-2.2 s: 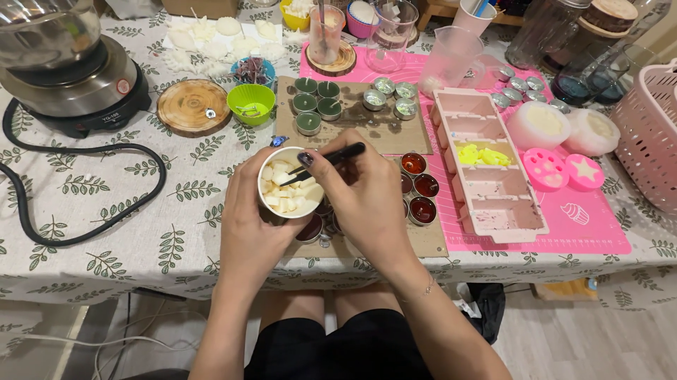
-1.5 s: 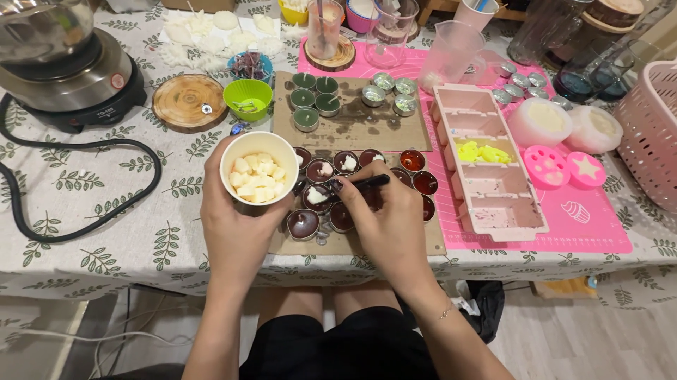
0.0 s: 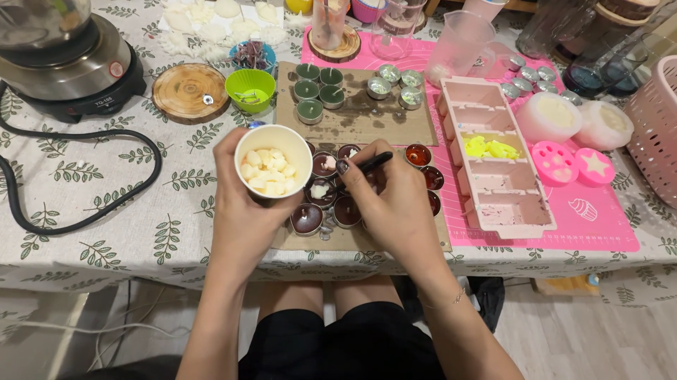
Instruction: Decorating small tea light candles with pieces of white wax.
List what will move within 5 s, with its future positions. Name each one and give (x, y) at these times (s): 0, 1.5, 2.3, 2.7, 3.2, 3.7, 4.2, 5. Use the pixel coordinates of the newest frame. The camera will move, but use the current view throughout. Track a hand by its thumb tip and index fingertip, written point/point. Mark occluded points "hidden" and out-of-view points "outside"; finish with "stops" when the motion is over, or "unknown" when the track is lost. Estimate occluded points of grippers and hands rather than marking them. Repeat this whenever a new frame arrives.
white paper cup of wax pieces: (273, 163) (241, 162) (258, 168) (280, 175) (273, 171) stops
black tweezers: (360, 169) (380, 176) (394, 187) (318, 188) (399, 171) (423, 205) (426, 196) (432, 214)
small white wax piece: hidden (319, 194) (305, 223) stops
small white wax piece: hidden hidden hidden hidden (328, 173) (371, 224) (379, 222) (378, 221)
left hand: (302, 190)/(251, 132) (284, 187)/(222, 133) (288, 187)/(225, 136) (303, 194)/(257, 144) (301, 195)/(253, 141) (299, 192)/(246, 140) (302, 193)/(252, 141) (302, 192)/(254, 140)
right hand: (344, 166)/(356, 167) (372, 164)/(373, 175) (378, 178)/(379, 184) (303, 190)/(309, 184) (394, 160)/(395, 171) (416, 194)/(420, 206) (420, 183)/(420, 189) (422, 200)/(427, 212)

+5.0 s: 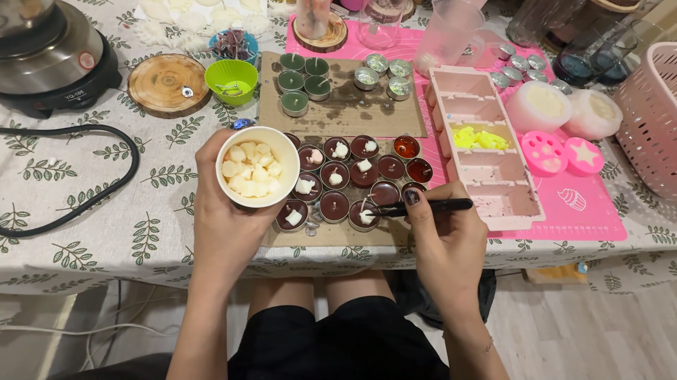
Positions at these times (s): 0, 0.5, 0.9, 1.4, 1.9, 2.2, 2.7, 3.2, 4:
white paper cup of wax pieces: (257, 168) (264, 173) (269, 177) (268, 174) (266, 174) (264, 173) (262, 175) (254, 177) (358, 205)
black tweezers: (421, 208) (362, 197) (308, 185) (380, 168) (378, 172) (376, 176) (392, 179) (416, 182) (432, 221)
small white wax piece: hidden hidden hidden (316, 183) (331, 197) (331, 203) (331, 210) (331, 210) hidden
left hand: (289, 189)/(237, 136) (289, 193)/(241, 138) (293, 195)/(248, 143) (292, 195)/(249, 143) (290, 194)/(246, 140) (290, 195)/(243, 139) (290, 198)/(242, 142) (290, 203)/(234, 145) (366, 225)/(341, 169)
right hand: (411, 195)/(416, 206) (355, 190)/(360, 187) (294, 181)/(302, 181) (386, 148)/(383, 166) (376, 158)/(380, 170) (373, 162)/(377, 174) (384, 164)/(385, 177) (417, 169)/(415, 178) (425, 228)/(427, 209)

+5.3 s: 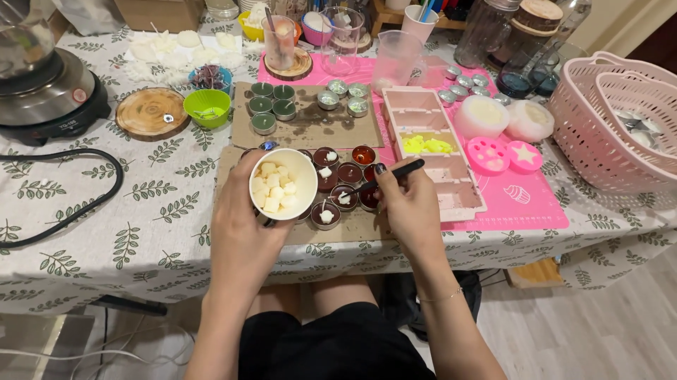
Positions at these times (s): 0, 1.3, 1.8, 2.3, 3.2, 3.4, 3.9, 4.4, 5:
white paper cup of wax pieces: (284, 185) outside outside (259, 38) (281, 25) (282, 24) (287, 21) (288, 31) outside
black tweezers: (385, 179) outside outside (429, 105) (409, 140) (407, 132) (446, 76) (483, 76) outside
small white wax piece: (344, 197) hidden hidden (362, 128) (362, 128) (362, 128) (362, 128) (362, 128) hidden
left hand: (300, 208)/(262, 155) (346, 24)/outside (350, 11)/outside (286, 64)/(240, 10) (305, 59)/outside (307, 59)/outside (313, 57)/outside (316, 66)/outside (312, 29)/outside
right hand: (379, 173)/(380, 180) outside/(400, 1) outside (429, 97)/(423, 114) (400, 130)/(395, 146) (397, 121)/(397, 137) (434, 60)/(432, 80) (475, 63)/(479, 81) outside

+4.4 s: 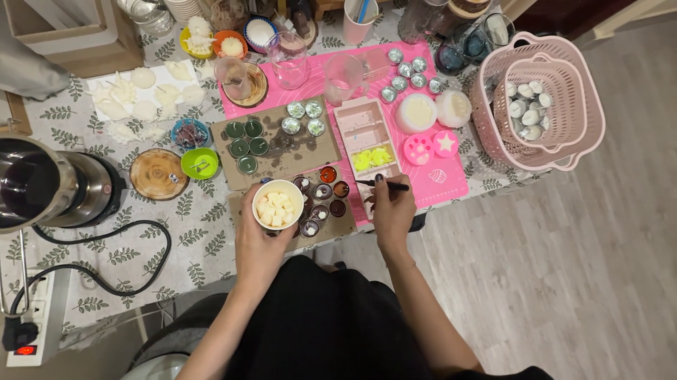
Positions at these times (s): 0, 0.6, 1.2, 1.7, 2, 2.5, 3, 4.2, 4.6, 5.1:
white paper cup of wax pieces: (277, 206) (278, 213) (282, 217) (265, 208) (189, 203) (147, 194) (146, 188) (176, 184) (188, 183) (183, 182)
black tweezers: (383, 185) (320, 194) (299, 203) (303, 179) (262, 152) (209, 159) (241, 149) (192, 168) (201, 162) (259, 127)
left hand: (296, 223)/(259, 185) (294, 227)/(258, 190) (291, 230)/(257, 197) (278, 221)/(239, 191) (217, 209)/(164, 190) (172, 201)/(118, 181) (172, 198)/(121, 173) (195, 196)/(150, 163) (203, 200)/(163, 163) (204, 195)/(161, 164)
right hand: (379, 177)/(381, 185) (315, 195)/(318, 195) (291, 207)/(299, 203) (298, 172)/(304, 178) (257, 150)/(265, 154) (208, 169)/(212, 162) (234, 150)/(239, 150) (183, 172)/(191, 168) (193, 163)/(203, 162) (253, 121)/(262, 129)

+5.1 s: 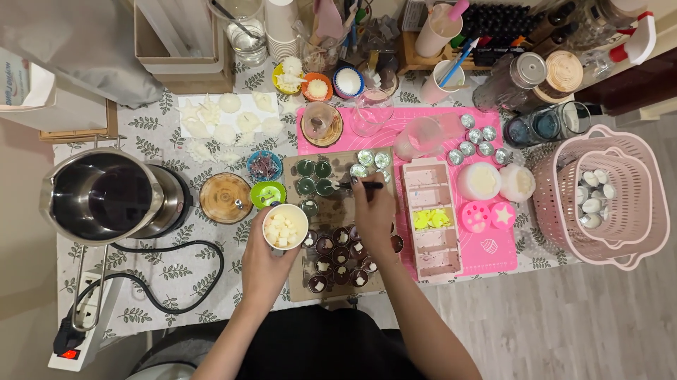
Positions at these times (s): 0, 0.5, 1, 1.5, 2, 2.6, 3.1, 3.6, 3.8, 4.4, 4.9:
black tweezers: (360, 186) (346, 179) (344, 179) (338, 184) (347, 187) (360, 203) (309, 218) (301, 219) (301, 222) (340, 181) (333, 180)
small white wax piece: (335, 186) (326, 185) (328, 183) (323, 186) stops
right hand: (357, 180)/(361, 187) (338, 178)/(344, 183) (338, 176)/(344, 180) (337, 184)/(341, 181) (346, 191)/(348, 184) (361, 200)/(357, 203) (303, 221)/(307, 214) (295, 223)/(300, 216) (293, 226)/(296, 219) (335, 180)/(338, 184) (325, 178)/(330, 183)

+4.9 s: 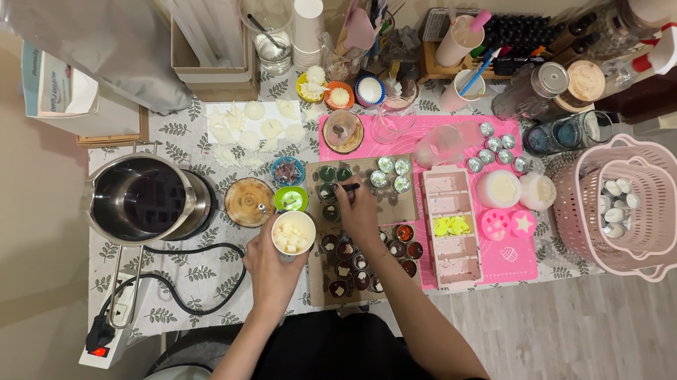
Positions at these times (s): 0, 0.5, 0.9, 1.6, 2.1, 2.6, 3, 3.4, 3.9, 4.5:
black tweezers: (345, 188) (355, 193) (316, 221) (346, 208) (347, 164) (342, 163) (343, 163) (337, 164) (349, 162) (324, 221)
small white wax piece: hidden hidden hidden (311, 211) (323, 172) (323, 174) (323, 176) (320, 174) stops
right hand: (337, 186)/(341, 191) (346, 193)/(347, 196) (308, 222)/(316, 218) (345, 204)/(345, 208) (340, 160)/(345, 168) (334, 161)/(339, 168) (336, 160)/(341, 167) (328, 162)/(335, 167) (344, 159)/(348, 167) (315, 223)/(325, 222)

